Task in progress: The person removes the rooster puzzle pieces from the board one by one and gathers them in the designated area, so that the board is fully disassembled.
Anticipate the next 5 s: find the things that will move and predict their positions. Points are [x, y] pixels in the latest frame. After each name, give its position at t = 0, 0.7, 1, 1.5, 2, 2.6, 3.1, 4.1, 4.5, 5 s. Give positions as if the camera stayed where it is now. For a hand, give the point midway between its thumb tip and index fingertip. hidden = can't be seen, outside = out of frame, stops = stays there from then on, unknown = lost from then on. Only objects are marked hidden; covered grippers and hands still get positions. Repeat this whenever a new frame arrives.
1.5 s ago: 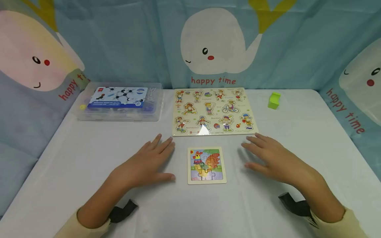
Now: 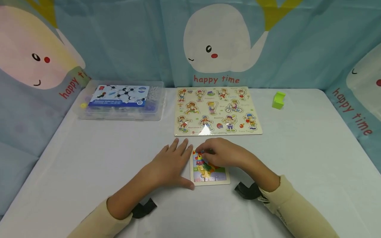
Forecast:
rooster head puzzle piece: [198, 157] [198, 157] [198, 157] [197, 156] [197, 156] [215, 153] [232, 152] [237, 152] [238, 153] hidden
right hand: [196, 157] [195, 156] [197, 155] [194, 152] [194, 151] [213, 149] [231, 148] [237, 148] [236, 147] [215, 156]

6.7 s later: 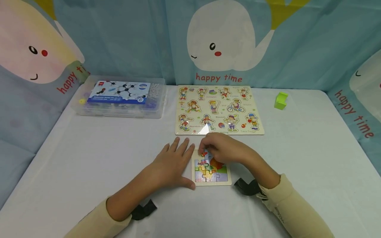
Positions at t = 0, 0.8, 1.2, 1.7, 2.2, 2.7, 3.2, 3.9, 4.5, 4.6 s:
light blue puzzle piece with red tab: [207, 155] [207, 155] [207, 156] [207, 156] [220, 156] [250, 151] [258, 152] stops
right hand: [201, 154] [202, 156] [202, 156] [202, 156] [217, 153] [248, 150] [257, 151] [254, 151] [247, 150] [241, 151]

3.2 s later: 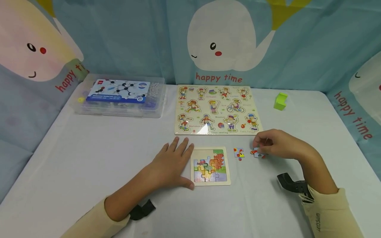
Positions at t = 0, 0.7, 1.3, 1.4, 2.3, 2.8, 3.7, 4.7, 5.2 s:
right hand: [257, 151] [253, 151] [247, 151] [240, 152] [216, 163] [217, 163] [217, 159] [218, 154] [220, 151]

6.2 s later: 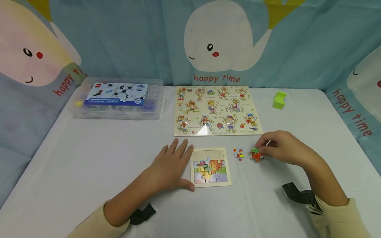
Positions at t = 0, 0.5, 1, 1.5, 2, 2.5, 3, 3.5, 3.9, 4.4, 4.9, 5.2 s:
green and orange corner puzzle piece: [257, 154] [278, 152] stops
right hand: [256, 152] [276, 148] [276, 149] [274, 150] [271, 150] [242, 156] [207, 164] [199, 165] [200, 163] [199, 165] [200, 170] [199, 167]

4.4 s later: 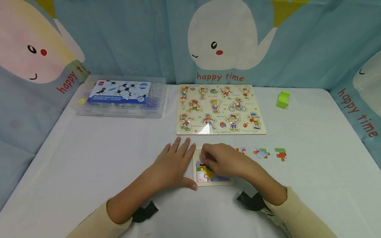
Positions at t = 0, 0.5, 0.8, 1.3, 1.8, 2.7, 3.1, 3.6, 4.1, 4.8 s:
green and purple edge puzzle piece: [202, 165] [202, 168] [202, 166] [202, 166] [211, 162] [248, 169] [245, 170] [246, 171] hidden hidden
right hand: [201, 164] [202, 169] [201, 166] [201, 163] [214, 156] [248, 166] [245, 169] [241, 167] [210, 162] [206, 170]

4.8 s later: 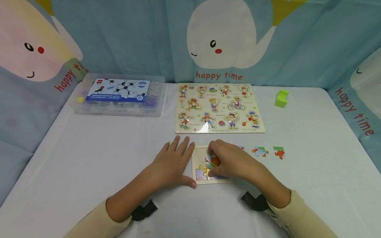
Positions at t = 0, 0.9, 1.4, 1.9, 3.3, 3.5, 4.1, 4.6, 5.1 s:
multicolored puzzle piece with yellow tab: [210, 163] [212, 163] [221, 164] [243, 165] [267, 169] [267, 169] [266, 171] hidden hidden
right hand: [205, 168] [209, 161] [220, 160] [239, 160] [265, 163] [266, 164] [261, 165] [228, 166] [221, 168]

